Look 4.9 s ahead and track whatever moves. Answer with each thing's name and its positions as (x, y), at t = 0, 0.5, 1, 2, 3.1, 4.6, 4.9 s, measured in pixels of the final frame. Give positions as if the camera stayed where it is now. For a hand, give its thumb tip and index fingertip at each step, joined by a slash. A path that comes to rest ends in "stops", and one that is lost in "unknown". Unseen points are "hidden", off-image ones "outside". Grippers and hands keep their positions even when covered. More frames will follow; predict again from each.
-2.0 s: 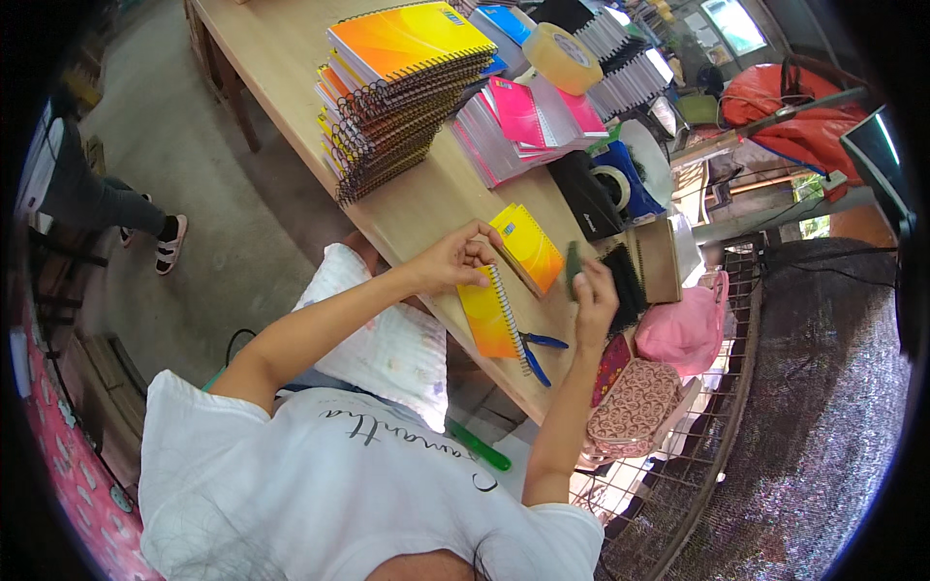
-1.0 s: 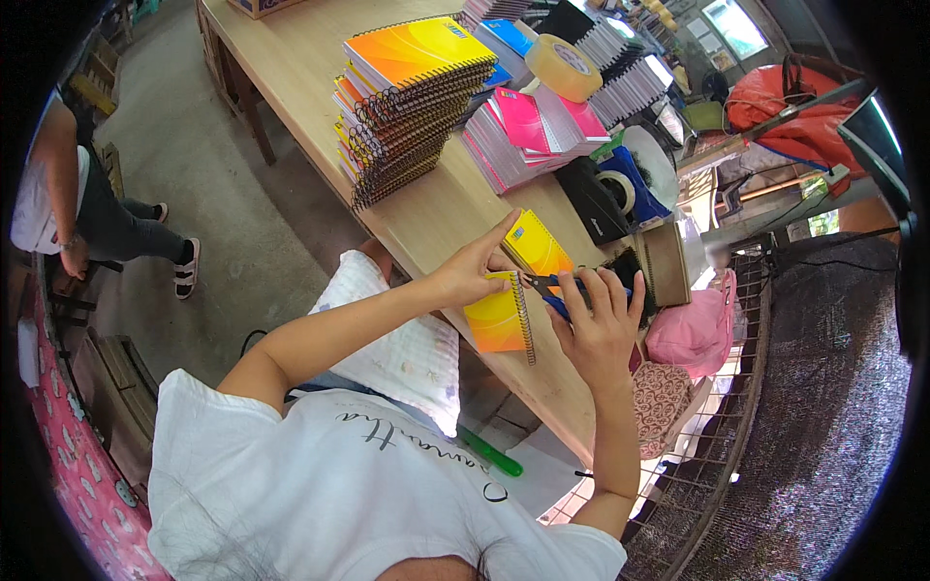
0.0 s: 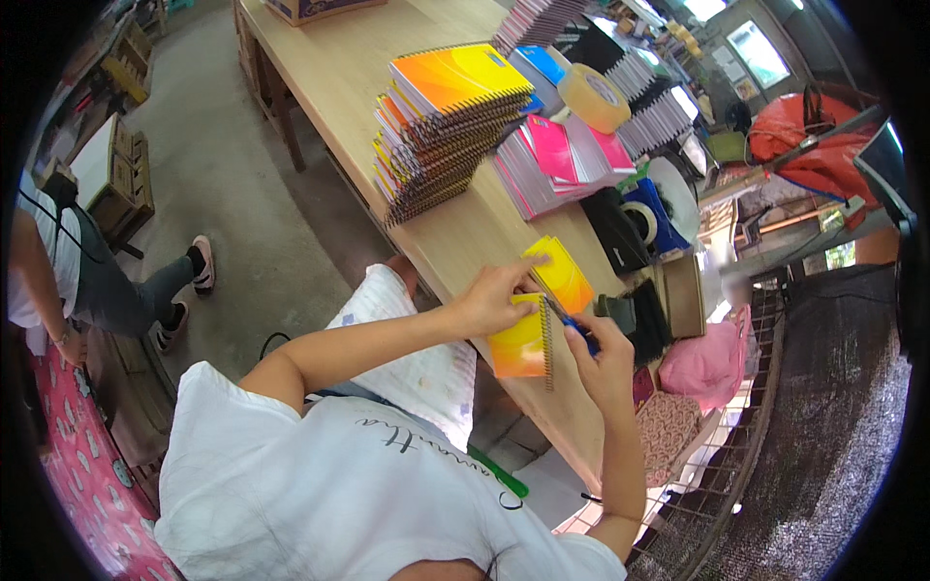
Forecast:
blue-handled cutting pliers: (574, 325) (588, 384) (568, 375) stops
dark green rubber pad: (616, 312) (616, 312) (616, 312) (616, 312) (616, 312) (548, 331) (559, 332)
yellow-orange notebook: (519, 337) (508, 12) (458, 67) stops
yellow-orange notebook: (561, 273) (561, 273) (561, 273) (525, 267) (525, 307) (519, 332) (520, 331)
black spiral coil: hidden hidden hidden (601, 326) (563, 329) (541, 368) (537, 344)
left hand: (530, 303)/(546, 249) outside (524, 203)/(546, 145) (501, 245)/(539, 223) (520, 294)/(518, 281) (522, 331)/(527, 289) (524, 328)/(531, 287)
right hand: (578, 335)/(584, 321) (582, 382)/(591, 373) (591, 363)/(605, 351) (610, 326)/(618, 323) (558, 329)/(562, 319) (580, 349)/(563, 331) (568, 336)/(555, 326)

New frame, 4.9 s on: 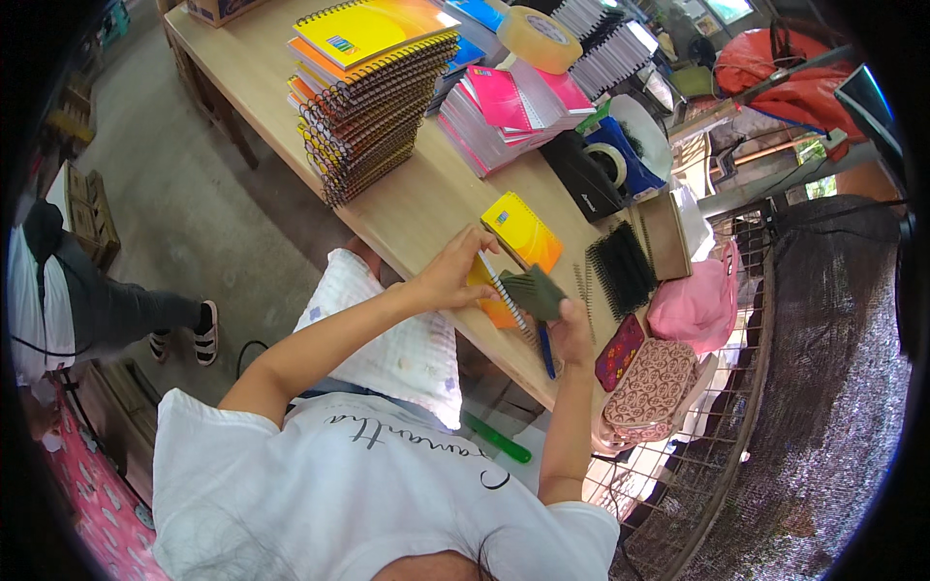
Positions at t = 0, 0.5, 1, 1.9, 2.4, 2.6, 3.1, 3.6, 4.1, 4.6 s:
blue-handled cutting pliers: (545, 346) (545, 346) (545, 346) (534, 289) (531, 343) (533, 335) (545, 330) stops
dark green rubber pad: (535, 292) (512, 271) (596, 235) stops
yellow-orange notebook: (493, 296) (486, 296) (484, 289) (482, 306) (361, 25) (374, 31) (385, 28) stops
yellow-orange notebook: (523, 232) (523, 232) (523, 232) (523, 232) (523, 232) (523, 232) (523, 232) (524, 227) (501, 276) (500, 278)
black spiral coil: (513, 308) (508, 302) (509, 284) (512, 304) (383, 28) (390, 49) (411, 51) stops
black spiral coil: hidden hidden hidden hidden (583, 299) (583, 299) (582, 278) (598, 279) (554, 301) (544, 304)
left hand: (495, 293)/(496, 248) (478, 266)/(483, 227) (477, 261)/(481, 203) (491, 269)/(499, 208) outside (478, 23)/(468, 26) (534, 235)/(534, 207) (494, 199)/(503, 180) (485, 258)/(486, 245) (484, 259)/(487, 248)
right hand: (544, 297)/(529, 286) (534, 288)/(523, 272) (559, 317)/(581, 299) (536, 300)/(541, 274) (536, 340)/(546, 319) (533, 338)/(546, 316) (584, 285)/(594, 283) (598, 288)/(601, 273) (543, 296)/(541, 285) (534, 305)/(537, 292)

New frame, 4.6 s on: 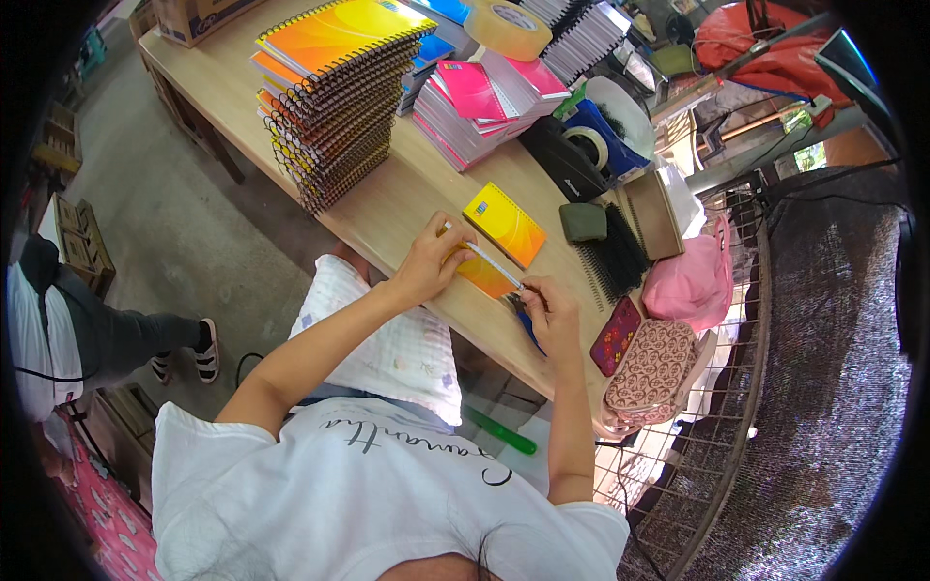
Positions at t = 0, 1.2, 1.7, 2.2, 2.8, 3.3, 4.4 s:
blue-handled cutting pliers: (525, 321) (525, 321) (525, 321) (525, 321) (525, 321) (525, 321) (546, 299)
dark green rubber pad: (583, 221) (538, 224) (517, 288) (514, 299) (491, 272) (557, 248) (557, 248)
yellow-orange notebook: (485, 272) (471, 276) (474, 283) (473, 292) (471, 299) (469, 293) (487, 303)
black spiral coil: (532, 293) hidden hidden (498, 308) (488, 301) (492, 281) (512, 296)
left hand: (469, 254)/(470, 243) (476, 288)/(463, 253) (479, 291)/(466, 253) (485, 297)/(470, 255) (457, 261)/(458, 230) (460, 264)/(458, 197) (478, 259)/(479, 185)
right hand: (523, 296)/(525, 282) (546, 225)/(549, 205) (530, 307)/(514, 287) (534, 293)/(515, 284) (505, 275)/(496, 267) (544, 308)/(564, 286) (540, 302)/(550, 264)

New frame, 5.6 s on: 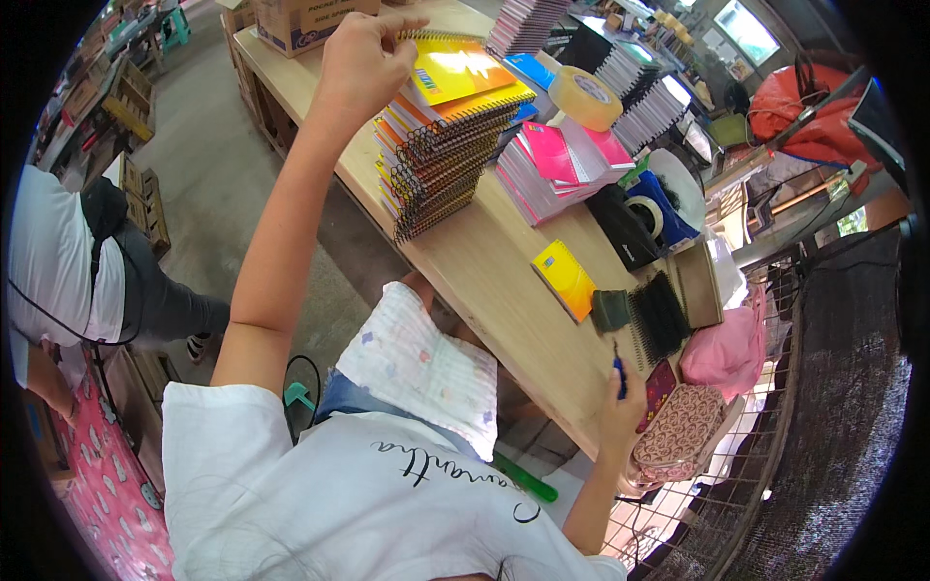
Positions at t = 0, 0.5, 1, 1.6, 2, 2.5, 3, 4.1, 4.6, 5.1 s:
blue-handled cutting pliers: (619, 373) (595, 370) stops
dark green rubber pad: (610, 309) (610, 309) (610, 309) (610, 309) (610, 309) (610, 309) (610, 309) (588, 330) (566, 325) (569, 312)
yellow-orange notebook: (564, 279) (570, 283) (550, 287) (536, 315) (536, 315) (537, 314) (541, 320) (535, 333) (538, 341) (534, 344)
black spiral coil: (443, 36) (444, 56) (444, 56) hidden hidden hidden hidden hidden hidden hidden
black spiral coil: hidden (635, 322) (639, 329) (599, 343) (593, 347) (582, 347) (580, 347) (564, 360) (554, 346) (553, 342)
left hand: (408, 43)/(422, 18) (562, 262)/(551, 242) (525, 270)/(544, 252) (529, 301)/(531, 291) (528, 301)/(529, 290) (528, 299)/(530, 290) (530, 308)/(530, 294) (540, 338)/(536, 304) (539, 335)/(536, 301) (525, 314)/(534, 278)
right hand: (617, 374)/(624, 360) (639, 335)/(644, 331) (639, 338)/(641, 319) (584, 340)/(584, 329) (583, 341)/(584, 333) (571, 344)/(576, 330) (564, 339)/(573, 327) (590, 357)/(574, 346) (575, 343)/(568, 322) (568, 332)/(562, 318)

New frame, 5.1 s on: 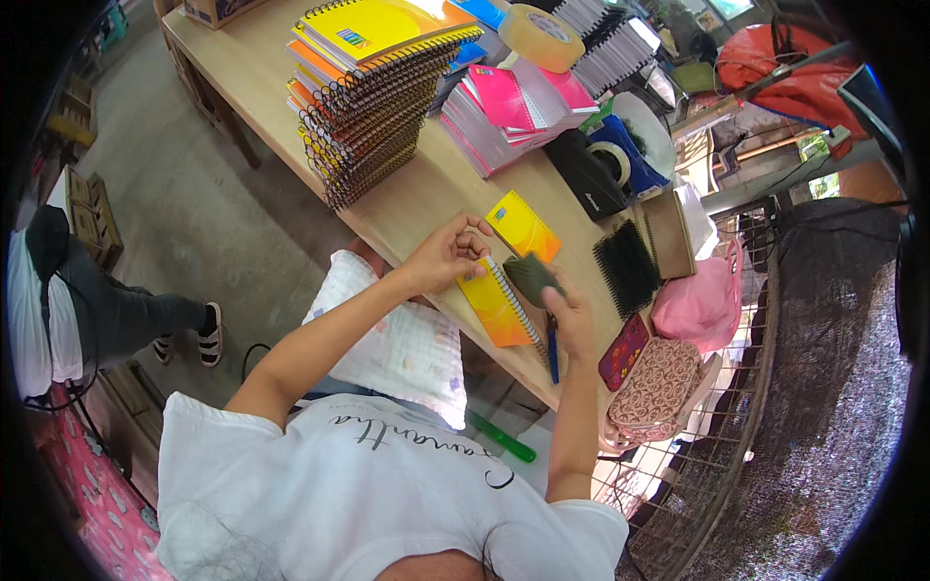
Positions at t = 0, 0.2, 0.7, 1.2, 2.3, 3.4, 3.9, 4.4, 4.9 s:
blue-handled cutting pliers: (552, 349) (552, 349) (590, 342) (532, 309) (536, 325) (538, 336) stops
dark green rubber pad: (532, 277) (571, 264) (569, 277) stops
yellow-orange notebook: (496, 305) (496, 306) (491, 309) (482, 315) (399, 22) stops
yellow-orange notebook: (525, 227) (525, 227) (525, 227) (525, 227) (525, 227) (493, 270) stops
black spiral coil: (516, 302) (519, 305) (519, 309) (512, 319) hidden (426, 46) stops
black spiral coil: hidden hidden hidden hidden hidden (584, 279) (548, 307) (543, 302) (535, 304)
left hand: (483, 276)/(490, 235) (489, 276)/(496, 234) (494, 276)/(500, 217) (493, 283)/(502, 218) (512, 33)/(552, 27) (466, 255)/(480, 240) (484, 260)/(482, 246) (484, 260)/(481, 245) (491, 279)/(482, 248)
right hand: (532, 295)/(524, 278) (553, 285)/(565, 263) (569, 340)/(591, 322) (544, 307)/(549, 272) (547, 339)/(561, 318) (582, 289)/(581, 272) (541, 301)/(540, 292) (535, 297)/(537, 291) (563, 283)/(581, 259)

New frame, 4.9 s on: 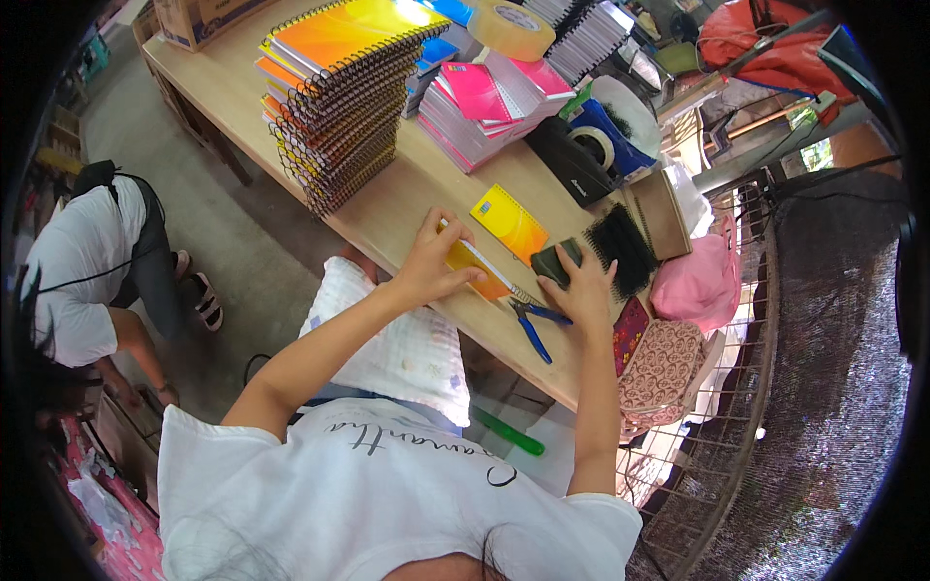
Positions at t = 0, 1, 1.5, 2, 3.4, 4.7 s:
blue-handled cutting pliers: (532, 322) (532, 322) (532, 322) (535, 325) (552, 321) (531, 333)
dark green rubber pad: (555, 261) (498, 263) (501, 259) (558, 266) stops
yellow-orange notebook: (477, 270) (486, 281) (482, 291) (486, 278) (368, 16) (353, 22)
yellow-orange notebook: (510, 222) (510, 222) (510, 222) (510, 222) (510, 222) (466, 247)
black spiral coil: (525, 296) (499, 281) (501, 287) (510, 268) outside (325, 4)
left hand: (478, 275)/(466, 245) (478, 281)/(471, 228) (466, 262)/(469, 213) (471, 253)/(464, 189) outside (448, 240)/(454, 218)
right hand: (553, 273)/(569, 248) (517, 270)/(507, 269) (508, 257)/(501, 249) (535, 338)/(557, 316) (546, 328)/(561, 307) (545, 278)/(544, 265)

